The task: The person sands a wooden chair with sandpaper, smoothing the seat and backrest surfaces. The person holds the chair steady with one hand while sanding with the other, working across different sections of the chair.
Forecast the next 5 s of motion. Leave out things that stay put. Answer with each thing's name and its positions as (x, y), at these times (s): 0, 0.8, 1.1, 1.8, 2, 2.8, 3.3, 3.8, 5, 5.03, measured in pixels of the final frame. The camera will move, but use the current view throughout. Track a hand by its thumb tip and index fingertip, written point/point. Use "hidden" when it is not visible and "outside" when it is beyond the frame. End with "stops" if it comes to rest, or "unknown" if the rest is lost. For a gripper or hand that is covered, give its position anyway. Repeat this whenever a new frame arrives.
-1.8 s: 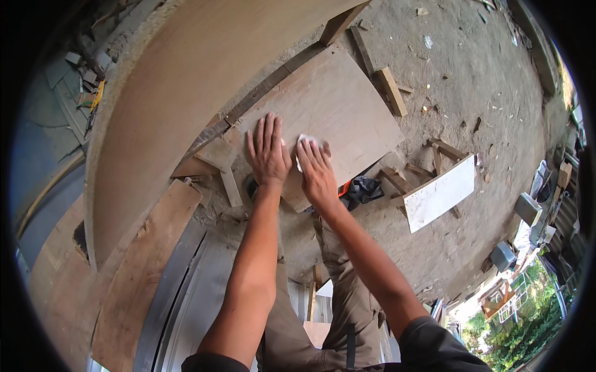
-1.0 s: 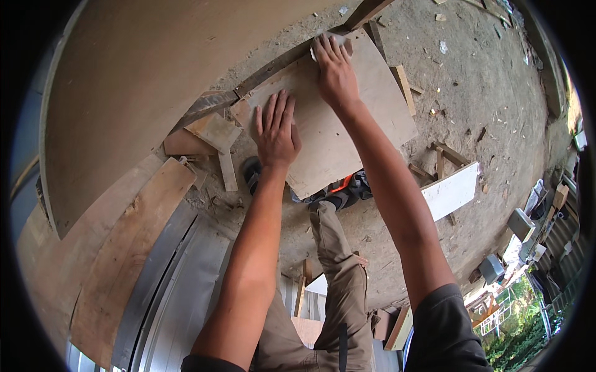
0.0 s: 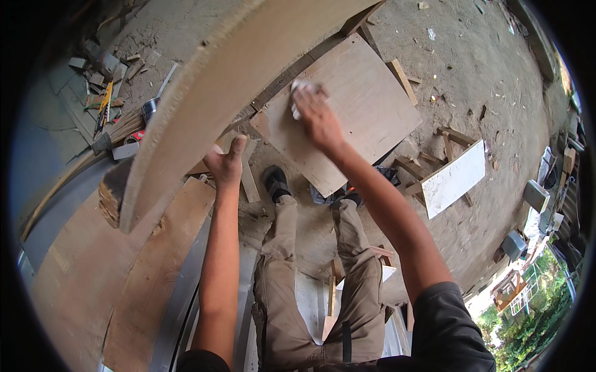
folded white-backed sandpaper: (305, 95) (305, 76) (361, 59) (332, 72) (341, 68) (364, 58) (316, 72) (278, 106) (283, 99) (283, 99)
left hand: (232, 131)/(221, 120) (228, 102)/(233, 116) (224, 104)/(226, 112) (233, 91)/(236, 102) (238, 88)/(239, 95) (240, 88)/(236, 90) (237, 85)/(235, 90) (241, 85)/(238, 89) (249, 89)/(243, 82) (246, 90)/(241, 87)
right hand: (310, 113)/(298, 93) (316, 88)/(313, 67) (365, 75)/(368, 60) (336, 84)/(337, 76) (340, 78)/(341, 70) (351, 69)/(349, 52) (310, 83)/(306, 71) (274, 122)/(269, 103) (267, 117)/(270, 97) (269, 122)/(271, 102)

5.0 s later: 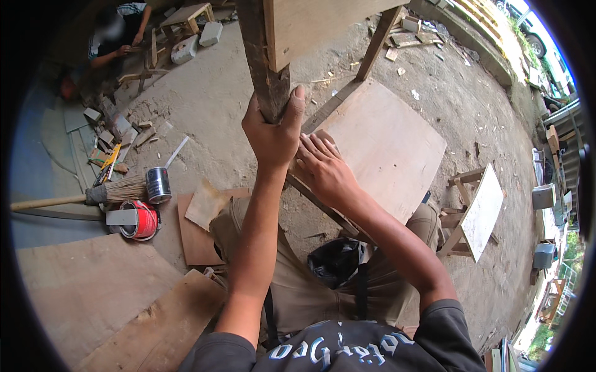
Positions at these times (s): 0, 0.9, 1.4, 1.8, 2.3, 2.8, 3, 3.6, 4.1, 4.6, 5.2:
folded white-backed sandpaper: (319, 140) (316, 155) (342, 137) (335, 135) (320, 148) (306, 168) (332, 131) (336, 130) (308, 159) (308, 157) (307, 151)
right hand: (305, 170)/(306, 147) (306, 182)/(300, 159) (341, 165)/(329, 143) (329, 158)/(319, 139) (323, 169)/(315, 151) (321, 179)/(307, 162) (331, 155)/(322, 141) (339, 156)/(325, 140) (327, 168)/(311, 150) (320, 179)/(303, 166) (324, 172)/(311, 153)

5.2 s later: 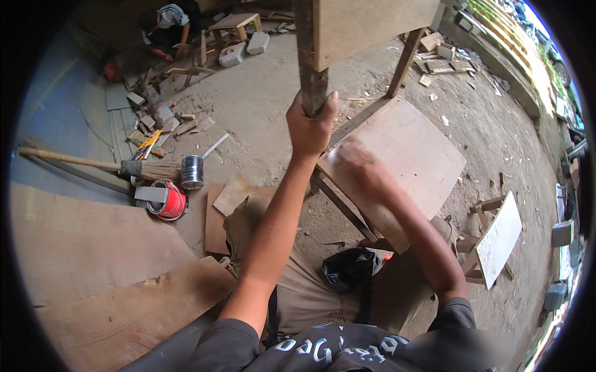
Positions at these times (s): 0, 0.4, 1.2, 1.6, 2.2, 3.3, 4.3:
folded white-backed sandpaper: (341, 153) (332, 164) (340, 164) (332, 165) (332, 172) (332, 167) (325, 170)
left hand: (338, 95)/(331, 105) (337, 95)/(330, 103) (338, 105)/(334, 107) (326, 101)/(329, 106) (333, 100)/(331, 107) (334, 100)/(335, 103) (327, 101)/(335, 108)
right hand: (354, 175)/(345, 155) (350, 175)/(336, 161) (355, 183)/(342, 166) (353, 172)/(340, 160) (354, 182)/(342, 165) (347, 178)/(335, 163) (346, 181)/(332, 169)

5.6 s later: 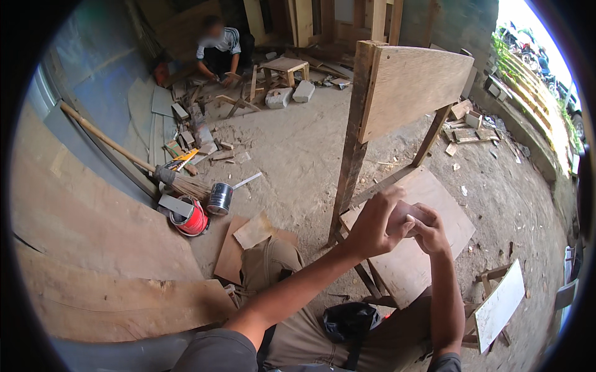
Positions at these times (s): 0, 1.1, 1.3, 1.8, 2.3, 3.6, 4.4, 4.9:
folded white-backed sandpaper: (401, 218) (387, 195) (360, 212) (350, 221) (382, 198) (355, 210) (370, 192) (366, 208)
left hand: (409, 222)/(405, 199) (358, 173)/(355, 162) (353, 166)/(357, 171) (351, 167)/(358, 168) (353, 168)/(360, 166) (345, 162)/(357, 173) (351, 165)/(358, 167) (357, 166)/(363, 165)
right hand: (409, 216)/(404, 211) (383, 216)/(380, 196) (366, 228)/(363, 209) (362, 230)/(360, 210) (380, 215)/(379, 200) (370, 217)/(362, 201) (370, 214)/(367, 194) (360, 231)/(357, 209)

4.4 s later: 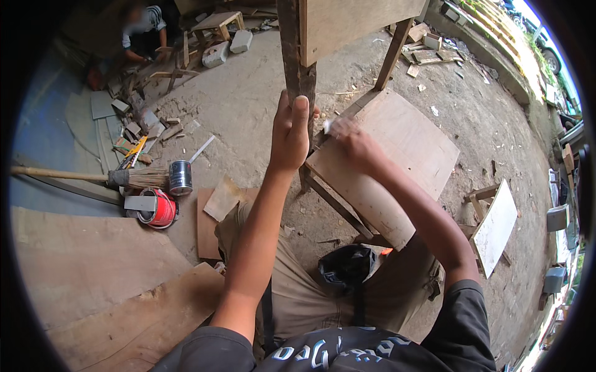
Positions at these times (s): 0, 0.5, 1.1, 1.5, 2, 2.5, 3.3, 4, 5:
folded white-backed sandpaper: (334, 127) (334, 146) (339, 159) (365, 131) (323, 166) (331, 150) (341, 137) (318, 168) (346, 137)
left hand: (303, 102)/(312, 103) (310, 102)/(319, 99) (314, 100)/(315, 100) (314, 100)/(317, 99) (309, 99)/(317, 91) (301, 100)/(312, 99) (305, 103)/(313, 95) (312, 101)/(316, 99) (313, 101)/(317, 101)
right hand: (340, 152)/(331, 131) (333, 173)/(324, 150) (353, 177)/(343, 155) (360, 159)/(354, 139) (341, 174)/(329, 158) (345, 167)/(333, 148) (344, 164)/(334, 143) (338, 179)/(325, 159) (351, 163)/(340, 146)

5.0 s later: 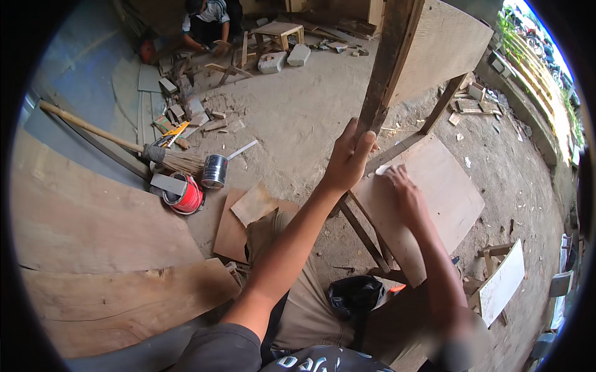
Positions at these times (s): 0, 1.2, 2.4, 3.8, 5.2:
folded white-backed sandpaper: (386, 171) (379, 178) (378, 178) (385, 176) (367, 182)

